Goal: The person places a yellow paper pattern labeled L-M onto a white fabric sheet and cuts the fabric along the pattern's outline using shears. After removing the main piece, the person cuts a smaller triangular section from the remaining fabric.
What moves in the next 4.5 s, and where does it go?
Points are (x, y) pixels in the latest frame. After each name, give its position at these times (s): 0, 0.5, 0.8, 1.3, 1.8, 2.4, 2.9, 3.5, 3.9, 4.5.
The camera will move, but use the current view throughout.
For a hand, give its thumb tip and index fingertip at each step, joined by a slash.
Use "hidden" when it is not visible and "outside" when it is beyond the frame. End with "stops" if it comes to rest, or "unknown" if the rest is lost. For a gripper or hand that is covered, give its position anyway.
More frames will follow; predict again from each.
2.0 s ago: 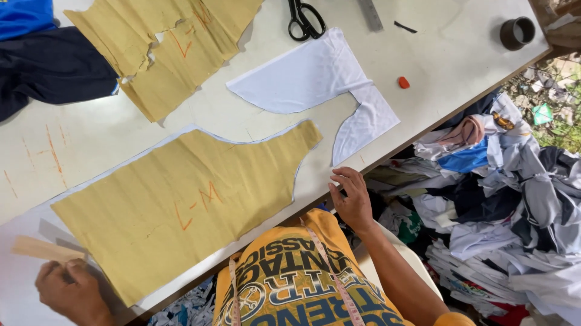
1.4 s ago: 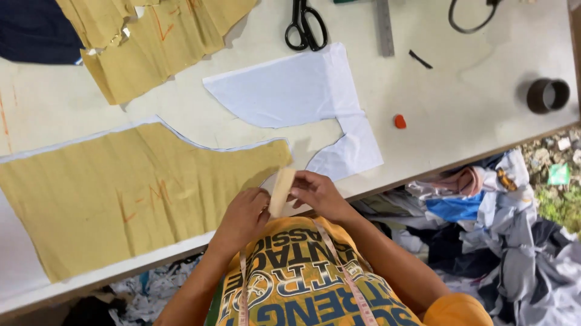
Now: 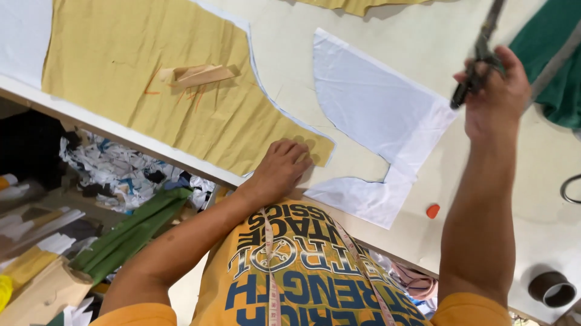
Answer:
black-handled tailor's shears: (482, 53) (378, 208) (380, 194) (375, 179) (375, 176) (367, 170) (357, 167) (341, 164) (333, 162) (321, 156)
left hand: (303, 170)/(310, 160) (310, 165)/(313, 160) (310, 164)/(314, 159) (311, 163)/(312, 158) (311, 162)/(312, 157) (309, 161)/(311, 157) (309, 160)/(311, 156) (308, 161)/(311, 155) (307, 161)/(308, 157) (303, 164)/(303, 161)
right hand: (480, 66)/(498, 51) (386, 246)/(382, 217) (394, 228)/(390, 202) (389, 212)/(387, 192) (389, 210)/(391, 197) (377, 201)/(381, 189) (364, 196)/(370, 183) (342, 194)/(354, 181) (333, 191)/(345, 180) (321, 184)/(332, 176)

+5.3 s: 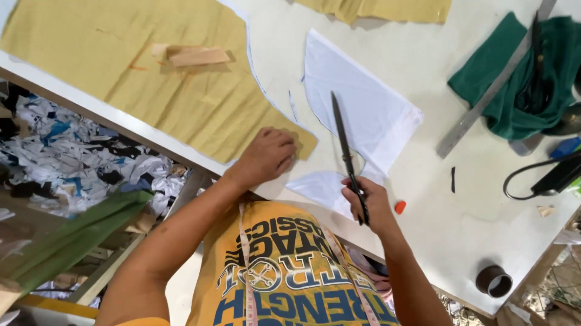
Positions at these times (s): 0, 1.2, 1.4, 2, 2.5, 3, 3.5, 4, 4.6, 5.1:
black-handled tailor's shears: (349, 163) (355, 180) (356, 179) (353, 176) (352, 177) (419, 211) (432, 256) (428, 237) stops
small tan paper pattern: (193, 56) (193, 56) (193, 56) (193, 56) (193, 56) (193, 56) (202, 53) (276, 101) (323, 161) (303, 164)
left hand: (294, 158)/(293, 153) (294, 185)/(295, 165) (293, 179)/(293, 160) (291, 178)/(292, 161) (288, 177)/(290, 164) (243, 130)/(245, 118) (188, 57)/(186, 56) (258, 96)/(260, 94) (302, 157)/(312, 140) (297, 156)/(301, 148)
right hand: (342, 190)/(344, 183) (371, 205)/(372, 198) (376, 203)/(376, 197) (371, 200)/(372, 190) (370, 202)/(370, 195) (409, 233)/(406, 223) (410, 254)/(435, 266) (399, 237)/(414, 241) (315, 168)/(319, 159) (304, 171)/(306, 168)

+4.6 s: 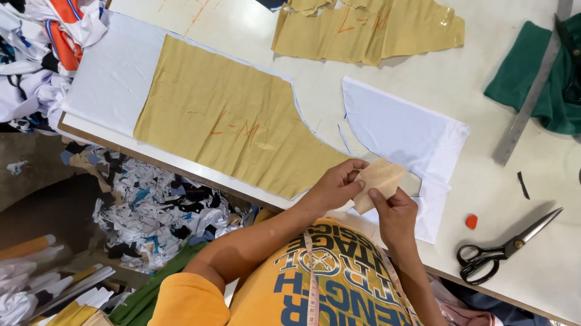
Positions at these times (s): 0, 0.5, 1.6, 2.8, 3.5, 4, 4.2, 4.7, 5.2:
small tan paper pattern: (379, 184) (364, 188) (403, 175) (391, 182) (401, 167) (406, 153) (407, 149) (403, 137) (403, 142)
left hand: (359, 183)/(365, 167) (355, 183)/(356, 175) (386, 210)/(390, 195) (355, 169)/(356, 169) (361, 157)/(363, 159) (362, 134)/(363, 134) (362, 129)/(361, 131) (358, 122)/(354, 123) (355, 130)/(348, 133)
right hand: (373, 191)/(375, 183) (365, 195)/(365, 192) (397, 183)/(386, 196) (412, 184)/(406, 183) (429, 172)/(421, 174) (434, 162)/(429, 162) (431, 160)/(429, 157) (423, 154)/(428, 154) (420, 156)/(436, 149)

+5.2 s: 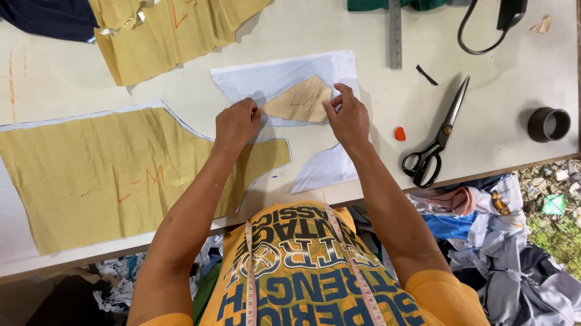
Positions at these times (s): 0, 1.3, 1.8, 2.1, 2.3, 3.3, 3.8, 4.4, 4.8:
left hand: (256, 111)/(252, 117) (255, 110)/(251, 116) (249, 108)/(248, 115) (250, 107)/(249, 113) (250, 107)/(249, 113) (229, 92)/(230, 84) (312, 116)/(318, 103) (311, 113)/(316, 104) (295, 121)/(299, 101)
right hand: (326, 103)/(336, 88) (328, 97)/(326, 91) (320, 102)/(330, 88) (322, 94)/(331, 78) (322, 93)/(331, 79) (325, 93)/(336, 78) (329, 95)/(344, 77) (323, 109)/(325, 87) (322, 109)/(324, 86)

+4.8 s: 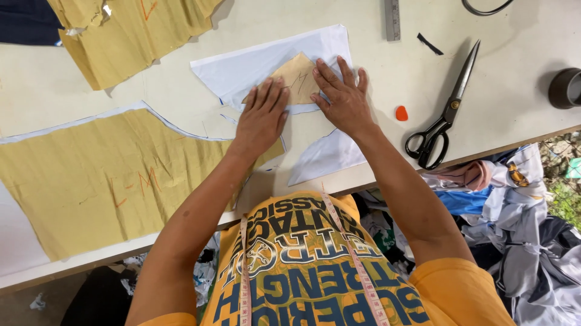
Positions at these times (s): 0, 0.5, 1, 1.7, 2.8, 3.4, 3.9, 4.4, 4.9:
black-handled tailor's shears: (448, 112) (448, 112) (448, 112) (451, 115) (333, 161) (326, 150) (326, 133) (326, 128) (346, 131)
left hand: (285, 111)/(287, 89) (296, 98)/(302, 84) (308, 90)/(309, 78) (309, 94)/(311, 81) (313, 92)/(314, 79) (311, 91)/(314, 77) (311, 91)/(314, 76) (311, 91)/(314, 76) (315, 93)/(317, 79)
right hand: (314, 95)/(313, 69) (312, 98)/(314, 72) (319, 99)/(325, 71) (424, 142)/(448, 125) (332, 193)/(330, 176) (314, 176)/(316, 172) (313, 158)/(316, 157) (315, 152)/(316, 153) (343, 160)/(343, 158)

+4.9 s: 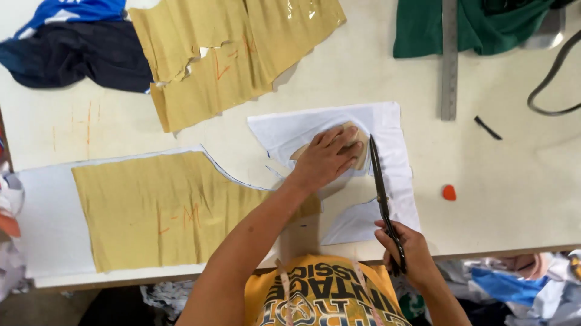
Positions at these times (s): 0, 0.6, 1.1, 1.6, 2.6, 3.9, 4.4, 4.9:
black-handled tailor's shears: (383, 203) (413, 177) (404, 170) (392, 162) (379, 147) (414, 192) (422, 201) (422, 208)
white fabric remnant: (334, 134) (324, 134) (321, 130) (320, 130) (312, 130) (343, 114) (347, 121) (348, 120)
left hand: (356, 159)/(360, 147) (354, 158)/(358, 144) (354, 157)/(358, 144) (355, 156)/(359, 142) (352, 156)/(356, 142) (348, 155)/(345, 131) stops
right hand: (376, 232)/(376, 227) (426, 212)/(422, 203) (417, 207)/(418, 201) (402, 198)/(407, 188) (387, 180)/(388, 177) (430, 229)/(427, 224) (435, 238)/(433, 232) (439, 247)/(435, 239)

